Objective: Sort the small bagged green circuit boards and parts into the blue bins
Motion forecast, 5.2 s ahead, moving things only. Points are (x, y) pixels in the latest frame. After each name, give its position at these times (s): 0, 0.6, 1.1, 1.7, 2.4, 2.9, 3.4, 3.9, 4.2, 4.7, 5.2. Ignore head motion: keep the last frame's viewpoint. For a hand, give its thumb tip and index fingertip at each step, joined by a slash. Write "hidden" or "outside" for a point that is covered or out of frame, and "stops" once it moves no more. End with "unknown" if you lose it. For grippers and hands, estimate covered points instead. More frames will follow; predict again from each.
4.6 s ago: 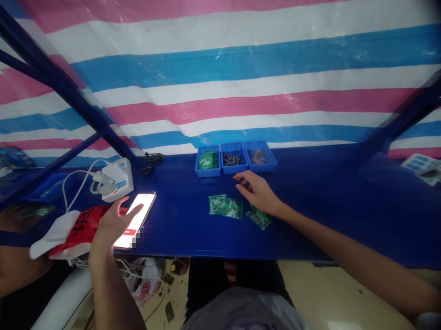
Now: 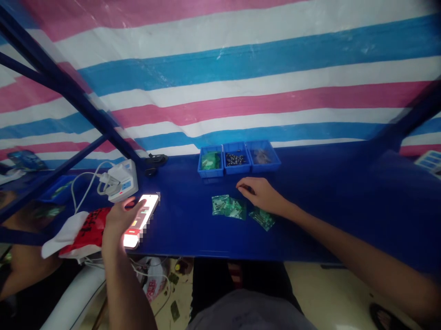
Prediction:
left hand: (144, 201)/(135, 201) (228, 212)/(224, 194) (249, 175)/(246, 173) (242, 186)/(238, 184) (239, 183)/(242, 180) (241, 185)/(239, 186) (240, 182)/(242, 179) (238, 179)/(239, 177) (224, 170)/(228, 165) stops
right hand: (240, 189)/(237, 191) (247, 209)/(245, 199) (256, 199)/(256, 203) (243, 181)/(244, 185) (242, 184)/(244, 189) (243, 182)/(242, 182) (243, 179)/(245, 185) (244, 174)/(240, 176) (246, 159)/(242, 156) (254, 167)/(248, 164) (255, 168)/(249, 166)

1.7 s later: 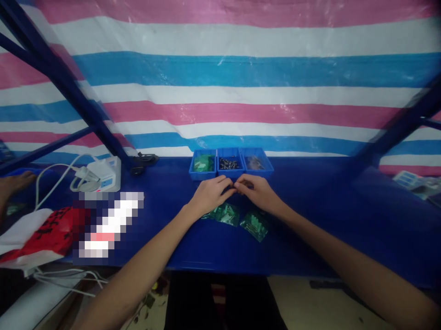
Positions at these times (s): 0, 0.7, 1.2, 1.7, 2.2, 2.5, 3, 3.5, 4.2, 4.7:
left hand: (235, 190)/(231, 188) (231, 187)/(235, 184) (233, 188)/(231, 191) (233, 185)/(235, 183) (230, 182)/(232, 181) (217, 172)/(221, 168) (217, 171)/(223, 170) (217, 172)/(223, 172) (219, 174)/(224, 168) (227, 184)/(232, 182)
right hand: (236, 185)/(237, 189) (234, 188)/(237, 193) (236, 185)/(234, 186) (236, 183)/(238, 189) (237, 178)/(233, 179) (241, 163)/(236, 160) (247, 172)/(241, 169) (248, 172)/(243, 171) (254, 173)/(249, 170) (265, 207)/(257, 208)

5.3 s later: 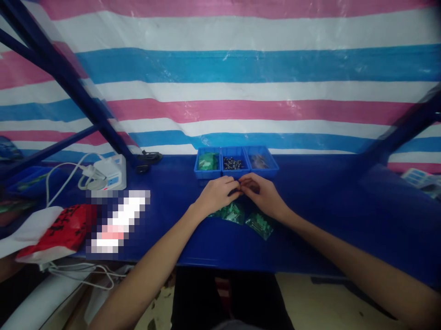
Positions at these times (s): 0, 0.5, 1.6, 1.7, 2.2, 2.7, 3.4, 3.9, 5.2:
left hand: (240, 193)/(237, 191) (240, 188)/(237, 189) (239, 184)/(242, 185) (240, 184)/(241, 186) (238, 182)/(245, 180) (239, 185)/(241, 183) (223, 172)/(225, 167) (224, 169)/(227, 169) (221, 210)/(216, 199)
right hand: (243, 187)/(240, 183) (241, 189)/(241, 187) (243, 187)/(243, 189) (244, 186)/(242, 188) (242, 187)/(248, 196) (243, 183)/(243, 183) (247, 165)/(245, 159) (251, 169)/(248, 170) (234, 204)/(230, 199)

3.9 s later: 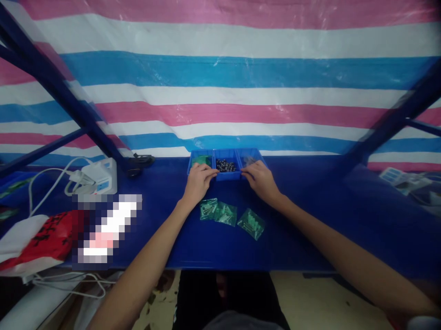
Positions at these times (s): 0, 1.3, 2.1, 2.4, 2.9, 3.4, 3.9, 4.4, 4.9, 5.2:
bagged green circuit board: (209, 209) (208, 211) (223, 190) (228, 180) (234, 183) (230, 181) (231, 182) (231, 181) (231, 176) (220, 174)
left hand: (216, 173)/(220, 173) (213, 213)/(209, 202) (229, 187)/(226, 176) (230, 183)/(227, 173) (229, 189)/(237, 177) (227, 186)/(231, 172) (225, 184)/(230, 176) (227, 184)/(227, 177) (226, 183)/(230, 176) (215, 173)/(216, 163)
right hand: (243, 173)/(240, 173) (226, 207)/(223, 202) (235, 192)/(230, 182) (236, 186)/(236, 191) (233, 189)/(233, 193) (235, 184)/(233, 183) (231, 187)/(232, 176) (233, 185)/(236, 193) (235, 183)/(232, 180) (228, 175)/(225, 165)

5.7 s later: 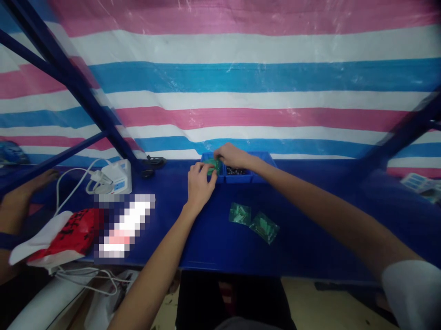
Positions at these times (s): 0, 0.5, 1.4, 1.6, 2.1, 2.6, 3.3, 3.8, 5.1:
bagged green circuit board: (240, 214) (240, 214) (239, 212) (238, 211) (244, 191) (243, 191) (244, 186) (250, 188) (245, 188)
left hand: (215, 171)/(215, 168) (213, 172)/(213, 166) (246, 216)/(240, 204) (244, 220)/(238, 204) (244, 196)/(246, 188) (240, 198)/(243, 189) (241, 193)/(243, 180) (244, 201)/(253, 182) (244, 195)/(247, 184)
right hand: (222, 158)/(217, 164) (222, 159)/(215, 160) (247, 217)/(250, 208) (245, 215)/(246, 206) (247, 191)/(249, 191) (248, 189)/(247, 180) (246, 192)/(252, 199) (246, 192)/(244, 195) (251, 186)/(250, 184)

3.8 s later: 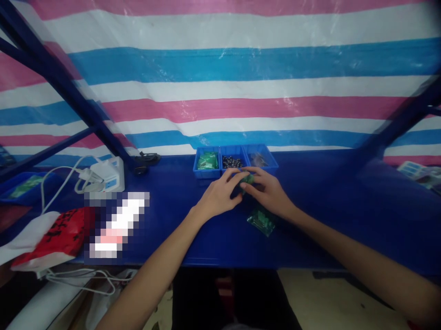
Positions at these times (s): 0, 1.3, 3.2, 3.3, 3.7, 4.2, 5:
bagged green circuit board: (247, 180) (242, 180) (211, 161) (211, 161) (207, 160) stops
bagged green circuit board: (262, 222) (262, 222) (262, 222) (262, 222) (262, 222) (260, 212) (250, 190)
left hand: (240, 193)/(250, 173) (241, 188)/(244, 176) (203, 157)/(207, 153) (203, 156)/(206, 151) (234, 173)/(237, 173) (263, 216)/(250, 202) (250, 196)/(246, 185)
right hand: (243, 184)/(241, 187) (248, 177)/(246, 176) (207, 152)/(209, 155) (209, 152)/(209, 154) (251, 207)/(244, 193) (258, 206)/(263, 203) (252, 184)/(253, 184)

